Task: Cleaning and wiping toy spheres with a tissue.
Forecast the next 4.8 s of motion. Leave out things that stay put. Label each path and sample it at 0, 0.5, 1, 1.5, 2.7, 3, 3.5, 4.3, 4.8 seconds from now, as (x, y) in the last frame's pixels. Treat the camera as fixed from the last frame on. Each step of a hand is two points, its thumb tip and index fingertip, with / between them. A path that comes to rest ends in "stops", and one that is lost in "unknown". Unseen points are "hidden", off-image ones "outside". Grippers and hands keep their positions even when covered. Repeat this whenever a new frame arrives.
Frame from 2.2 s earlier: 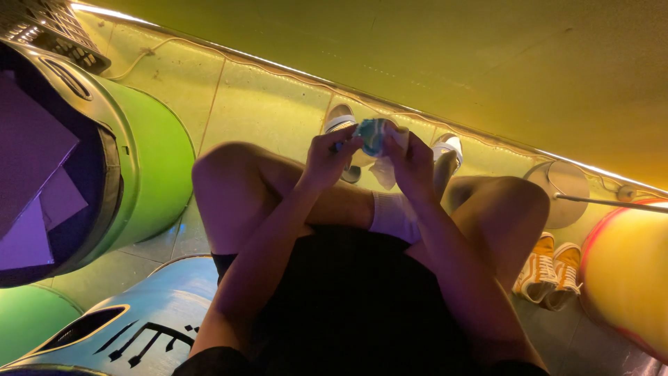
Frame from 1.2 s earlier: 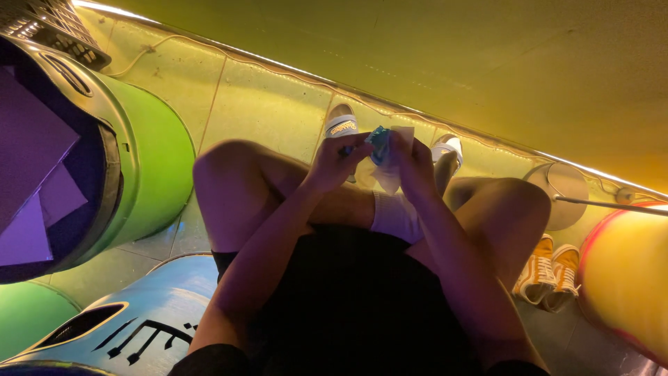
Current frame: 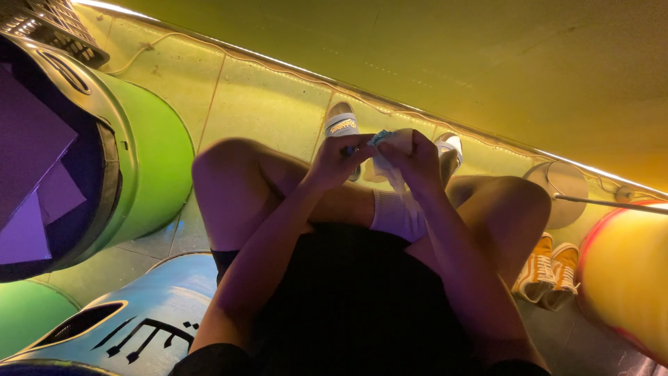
blue and teal toy figurine: (379, 139) (368, 128) (381, 155) (381, 169) (383, 146) (380, 147) (374, 152) (381, 124) (365, 112)
white tissue: (394, 159) (390, 155) (404, 134) (387, 142) (411, 130) (401, 147) (390, 157) (410, 128) (363, 131)
left hand: (372, 151)/(377, 140) (352, 129)/(359, 133) (370, 148)/(372, 150) (373, 154)/(375, 155) (373, 152)/(367, 162) (367, 143)/(361, 151) (367, 147)/(364, 157) (369, 147)/(374, 154) (356, 141)/(359, 150)
right hand: (385, 146)/(389, 139) (401, 135)/(388, 131) (421, 129)/(397, 147) (389, 149)/(383, 144) (404, 132)/(405, 129) (395, 140)/(403, 131) (384, 149)/(389, 139) (411, 130)/(410, 126) (374, 149)/(369, 130)

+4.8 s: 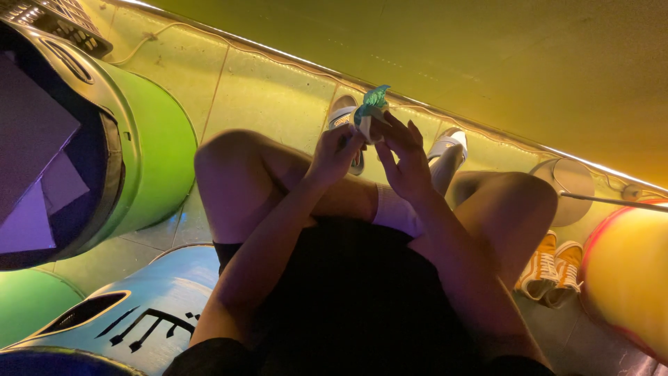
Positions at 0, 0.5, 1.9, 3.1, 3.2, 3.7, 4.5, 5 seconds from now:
blue and teal toy figurine: (371, 107) (378, 107) (347, 126) (359, 150) (350, 147) (353, 164) (357, 150) (358, 148)
white tissue: (368, 125) (387, 110) (371, 135) (380, 139) (362, 139) (368, 158) (378, 151) (381, 155)
left hand: (361, 135)/(364, 145) (367, 141)/(366, 142) (372, 149)/(370, 131) (375, 180)/(377, 149) (373, 179)/(374, 152) (376, 183)/(378, 162) (372, 180)/(368, 152) (376, 176)/(373, 154)
right hand: (379, 144)/(375, 124) (377, 144)/(371, 126) (389, 142)/(386, 127) (402, 142)/(397, 129) (381, 157)/(372, 141) (378, 181)/(368, 154) (383, 158)/(378, 141) (387, 152)/(381, 139)

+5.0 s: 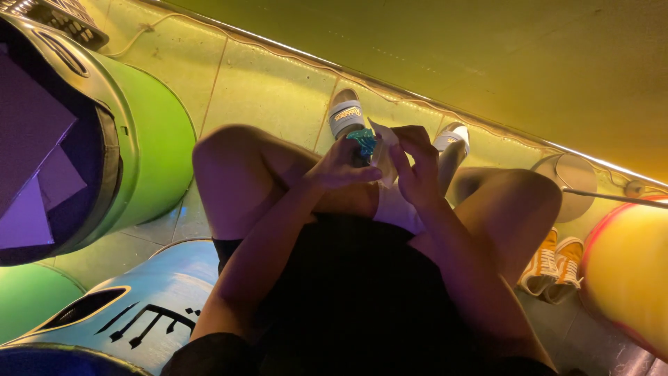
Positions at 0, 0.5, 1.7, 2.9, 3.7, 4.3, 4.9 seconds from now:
blue and teal toy figurine: (361, 144) (349, 122) (360, 106) (378, 124) (364, 116) (406, 100) (401, 118)
white tissue: (384, 151) (383, 129) (382, 136) (403, 129) (398, 110) (416, 112) (398, 130)
left hand: (379, 173)/(376, 150) (368, 137)/(372, 146) (364, 117)/(368, 122) (371, 122)/(365, 133) (361, 117)/(365, 129) (388, 112)/(387, 124) (378, 121)/(375, 127)
right hand: (390, 149)/(385, 135) (391, 136)/(386, 124) (379, 143)/(382, 133) (397, 131)/(392, 132) (394, 123)/(397, 112) (405, 118)/(428, 98) (388, 127)/(392, 116)

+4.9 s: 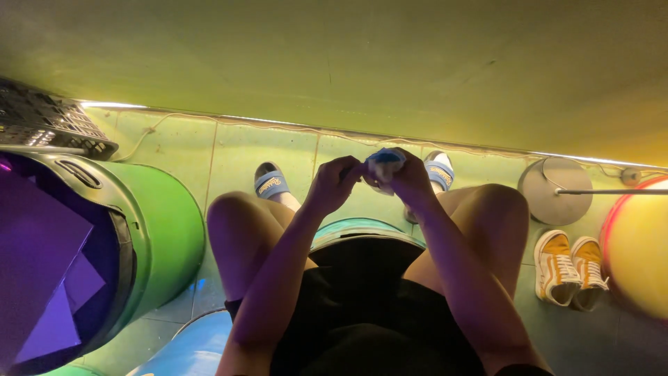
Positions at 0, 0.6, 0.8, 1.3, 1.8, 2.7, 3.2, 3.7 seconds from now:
blue and teal toy figurine: (382, 161) (368, 152) (365, 120) outside outside outside outside outside
white tissue: (382, 171) (384, 162) (405, 139) (388, 142) (382, 145) (376, 147) (373, 148) (370, 150)
left hand: (361, 168)/(361, 173) (354, 150)/(351, 145) (350, 118)/(347, 122) outside outside outside outside outside
right hand: (372, 171)/(374, 160) (381, 161)/(372, 134) (412, 144)/(405, 124) (405, 132)/(392, 125) (397, 134)/(384, 129) (387, 138)/(376, 132) (383, 140)/(373, 133) (381, 141)/(372, 133)

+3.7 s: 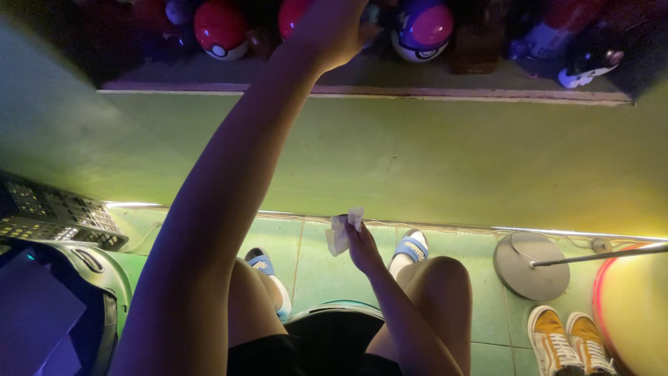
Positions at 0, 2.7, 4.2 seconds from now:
white tissue: (341, 232) (346, 228) (351, 243)
purple Master Ball toy sphere: (422, 30) (435, 26) (316, 263)
left hand: (378, 32)/outside (443, 50)/(421, 6) (293, 253)/(320, 248)
right hand: (349, 224)/(343, 218) (354, 221)/(346, 217) (341, 269)/(354, 235)

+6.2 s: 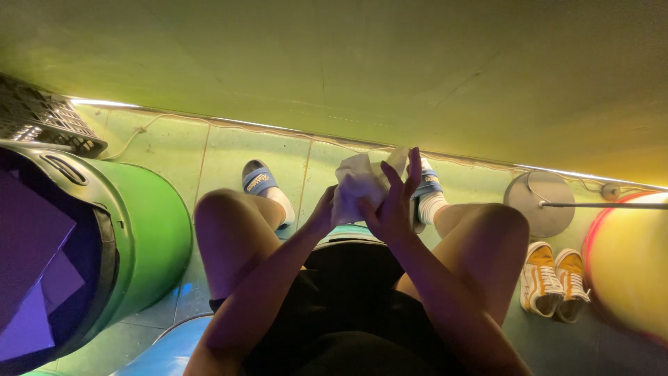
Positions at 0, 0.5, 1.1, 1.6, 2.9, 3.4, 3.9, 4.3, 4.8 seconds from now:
white tissue: (362, 183) (370, 181) (365, 182) (358, 194) (375, 164) (363, 186) (376, 175) (348, 181) (382, 167)
purple Master Ball toy sphere: (353, 198) (364, 184) (361, 193) (358, 196) (368, 192) (357, 203) (365, 184) (352, 191) (368, 183)
left hand: (352, 190)/(363, 186) (369, 208)/(357, 164) (354, 189)/(356, 177) (349, 191)/(355, 190) (373, 211)/(361, 165) (372, 222)/(367, 169) (375, 209)/(358, 158) (371, 207)/(360, 166) (378, 205)/(351, 154)
right hand: (361, 196)/(390, 161) (390, 171)/(373, 164) (368, 186)/(366, 160) (363, 191)/(353, 174) (389, 164)/(362, 191) (360, 192)/(357, 180) (401, 167)/(371, 155) (359, 183)/(358, 161) (391, 167)/(373, 160)

